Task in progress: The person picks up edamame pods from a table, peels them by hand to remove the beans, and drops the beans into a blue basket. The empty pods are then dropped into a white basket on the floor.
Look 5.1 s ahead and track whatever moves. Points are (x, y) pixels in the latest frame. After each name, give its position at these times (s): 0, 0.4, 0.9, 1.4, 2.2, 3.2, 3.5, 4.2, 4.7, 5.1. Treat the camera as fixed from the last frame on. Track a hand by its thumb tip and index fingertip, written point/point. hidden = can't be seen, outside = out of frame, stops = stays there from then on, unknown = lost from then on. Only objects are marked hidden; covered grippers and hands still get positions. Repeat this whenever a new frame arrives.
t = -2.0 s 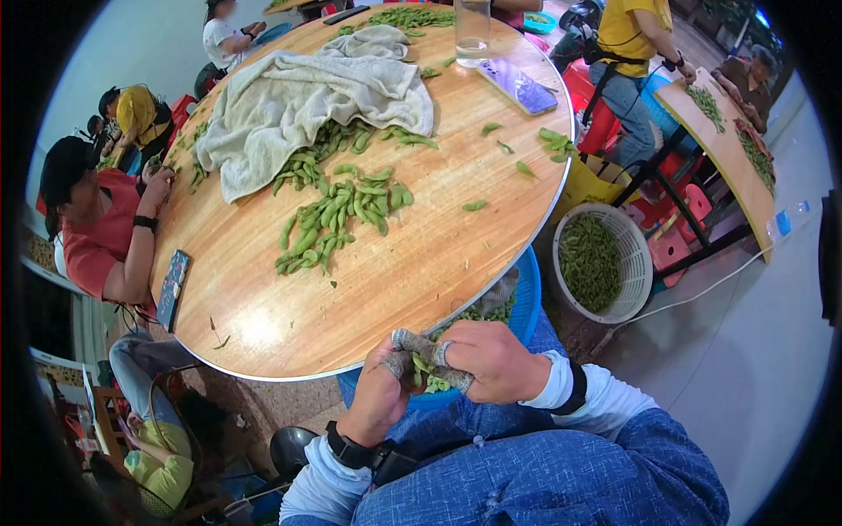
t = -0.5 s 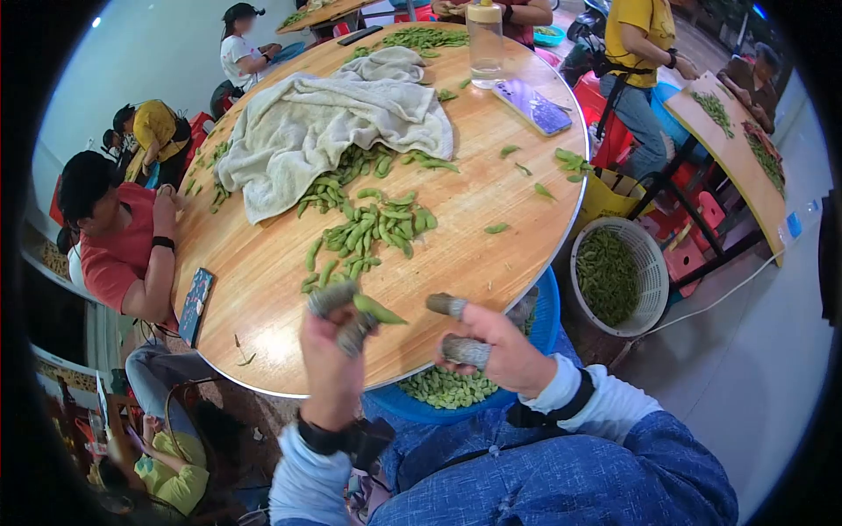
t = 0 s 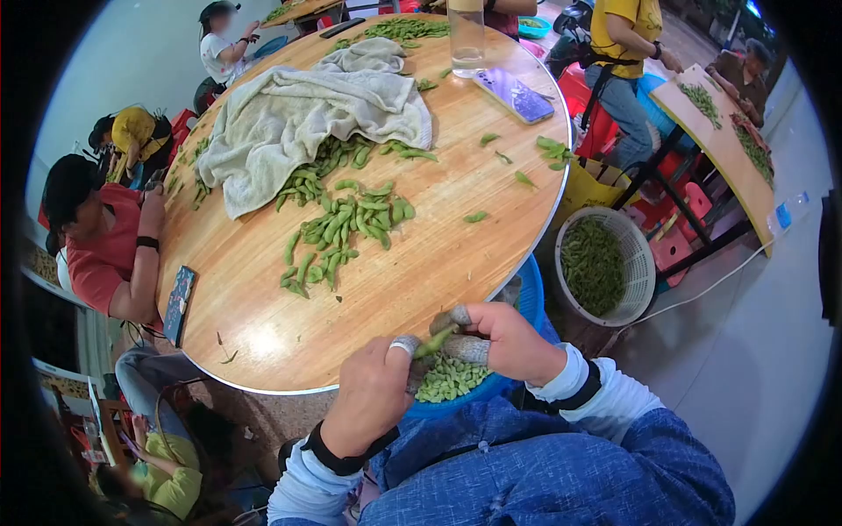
green edamame pod: (433, 343) (436, 351) (440, 352) (442, 356) (442, 356) (440, 361) (442, 354) (447, 363) stops
left hand: (409, 366)/(409, 344) (422, 375)/(419, 359) (432, 373)/(429, 354) (438, 374)/(436, 357) (440, 368)/(431, 351) (436, 367)/(441, 355) (435, 360)/(443, 348) (446, 373)/(456, 374) (436, 368)/(433, 359) (436, 367)/(439, 354)
right hand: (445, 344)/(432, 335) (457, 353)/(445, 350) (458, 346)/(449, 346) (465, 352)/(457, 362) (456, 366)/(442, 365) (466, 379)/(469, 368) (463, 364)/(464, 358) (458, 355)/(447, 360) (451, 368)/(443, 352) (448, 376)/(447, 361)

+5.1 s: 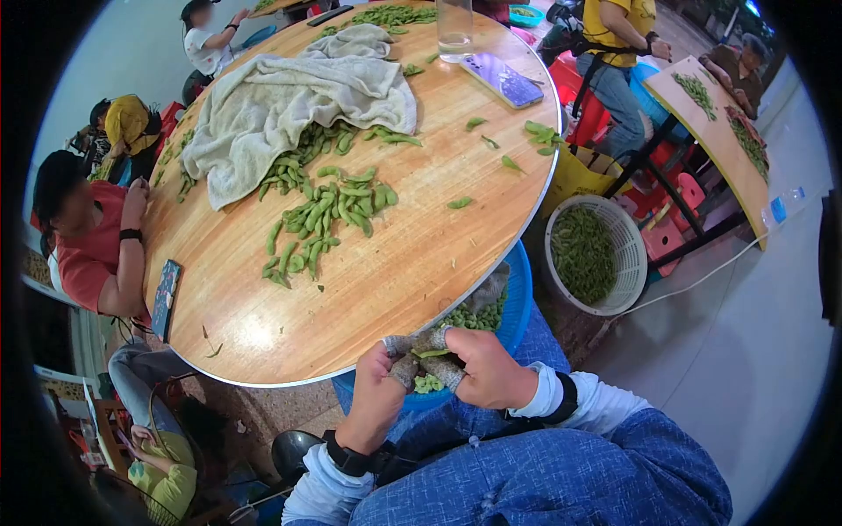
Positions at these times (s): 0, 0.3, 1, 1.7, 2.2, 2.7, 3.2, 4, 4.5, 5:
green edamame pod: (430, 352) (433, 352) (431, 351) (534, 264) hidden hidden hidden hidden hidden hidden
green edamame pod: (272, 237) (272, 237) (272, 237) (272, 237) (272, 237) (263, 236) (423, 355) (431, 355) (431, 359) (422, 355)
left hand: (419, 358)/(422, 345) (421, 358)/(422, 344) (425, 359)/(426, 331) (432, 368)/(433, 339) (289, 279)/(286, 259) (261, 245)/(261, 239) (418, 367)/(425, 359) (427, 371)/(429, 359) (428, 373)/(440, 368) (426, 363)/(415, 349)
right hand: (431, 368)/(429, 352) (440, 368)/(434, 351) (435, 364)/(425, 350) (537, 276)/(537, 256) (567, 280)/(565, 279) (502, 316)/(496, 303) (443, 356)/(430, 353) (442, 352)/(431, 346) (449, 355)/(433, 355) (439, 355)/(424, 347)

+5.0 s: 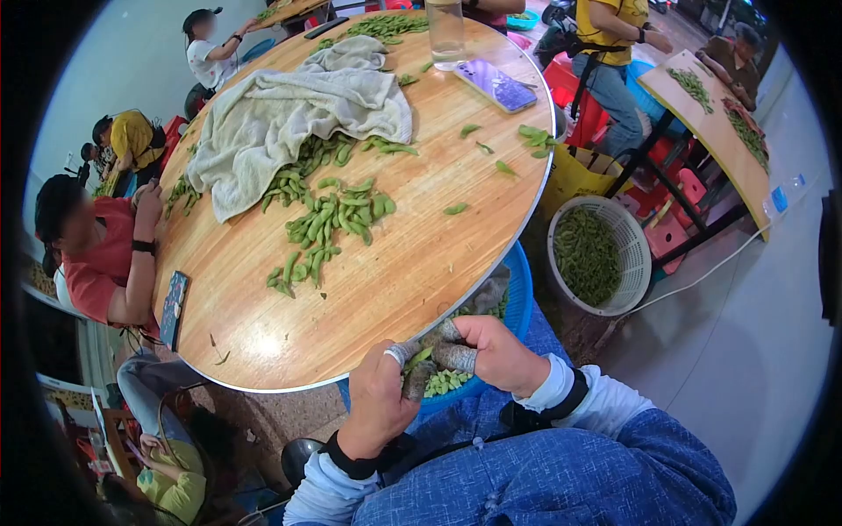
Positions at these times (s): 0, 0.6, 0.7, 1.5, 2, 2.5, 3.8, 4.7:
green edamame pod: (420, 358) (429, 353) (429, 353) (430, 353) (437, 351) (429, 356) (430, 347) (429, 359)
right hand: (437, 357)/(422, 350) (440, 353)/(427, 348) (446, 347)/(429, 341) (446, 362)/(428, 353) (442, 365)/(431, 362) (440, 366)/(426, 353) (441, 357)/(440, 365) (450, 368)/(437, 359)

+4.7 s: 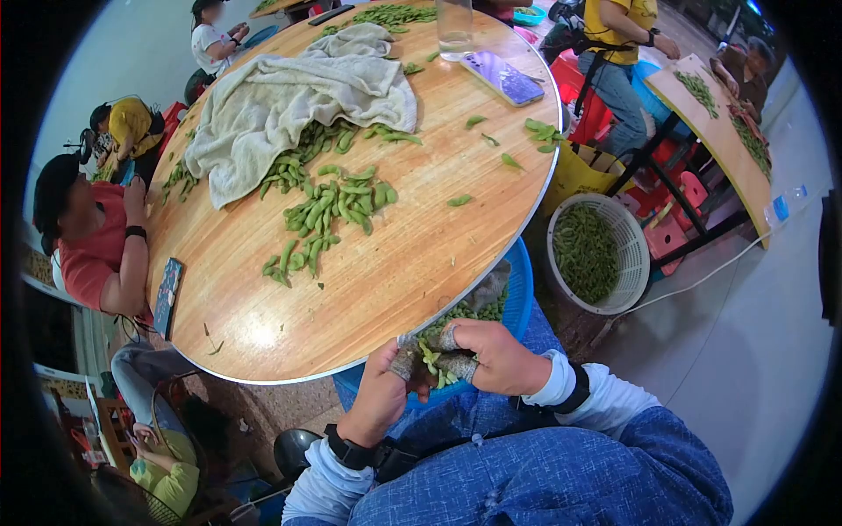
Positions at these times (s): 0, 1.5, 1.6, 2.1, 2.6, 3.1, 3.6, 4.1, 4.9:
green edamame pod: (287, 255) (287, 255) (285, 257) (279, 267) (391, 328) (412, 336) (432, 343) stops
left hand: (416, 348)/(429, 347) (315, 301)/(313, 284) (288, 260)/(281, 248) (272, 263)/(275, 254) (373, 306)/(360, 285) (414, 367)/(411, 342) (428, 356)/(430, 359) (435, 357)/(434, 357) (440, 365)/(443, 346)
right hand: (451, 364)/(438, 355) (577, 274)/(572, 268) (567, 276)/(562, 273) (527, 295)/(518, 286) (405, 354)/(388, 330) (444, 347)/(432, 339) (452, 354)/(439, 349) (444, 350)/(430, 344) (450, 353)/(437, 349)

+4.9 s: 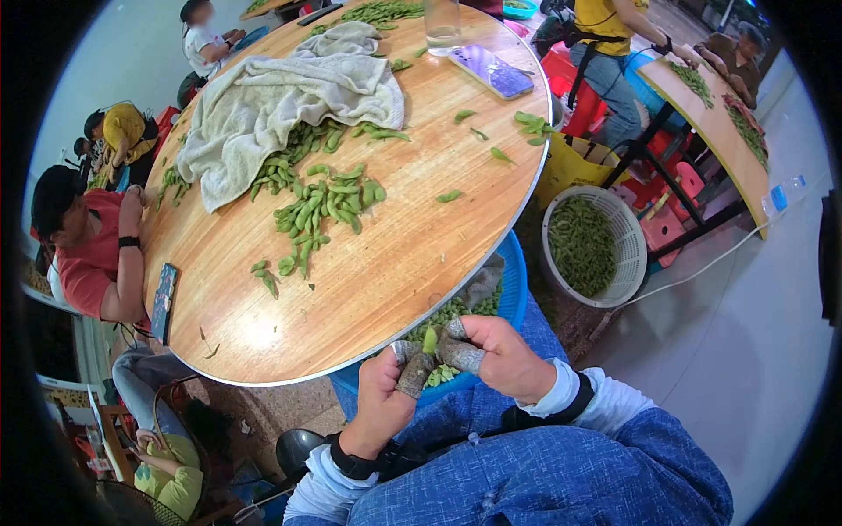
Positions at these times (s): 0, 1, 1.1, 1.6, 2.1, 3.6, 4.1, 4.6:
green edamame pod: (429, 341) (426, 349) (425, 345) (426, 333) (417, 340) (420, 336) (411, 345) hidden
left hand: (431, 363)/(433, 345) (413, 348)/(424, 351) (415, 348)/(424, 350) (424, 355)/(424, 345) (405, 339)/(422, 340) (413, 356)/(405, 338) (421, 359)/(418, 338) (296, 297)/(294, 278)
right hand: (440, 352)/(427, 348) (438, 363)/(434, 346) (442, 353)/(433, 341) (432, 346)/(422, 345) (437, 353)/(432, 344) (434, 344)/(431, 339) (429, 357)/(427, 349) (566, 271)/(560, 265)

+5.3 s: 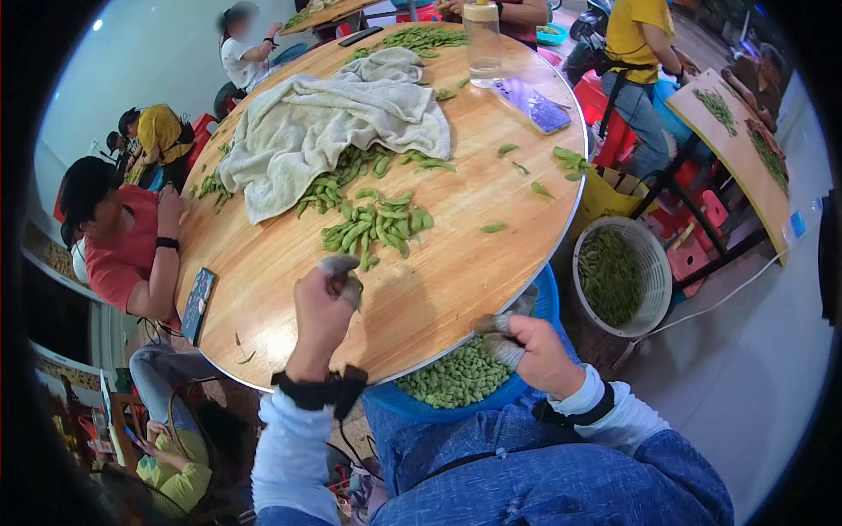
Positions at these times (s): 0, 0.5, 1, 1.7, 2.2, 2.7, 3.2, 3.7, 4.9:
green edamame pod: hidden (450, 355) (462, 354) (462, 367) (454, 394) (441, 399) (444, 392) (441, 389) (436, 384)
left hand: (357, 285)/(352, 263) (446, 362)/(440, 345) (460, 373)/(455, 361) (439, 391)/(444, 374) (430, 411)/(433, 399) (428, 419)/(422, 408) (427, 415)/(422, 407) (419, 389)/(451, 388) (437, 385)/(449, 372)
right hand: (490, 348)/(477, 326) (469, 355)/(455, 337) (483, 355)/(470, 353) (478, 363)/(469, 364) (467, 387)/(460, 382) (463, 402)/(451, 407) (455, 392)/(449, 396) (455, 388)/(444, 385) (451, 382)/(440, 375)

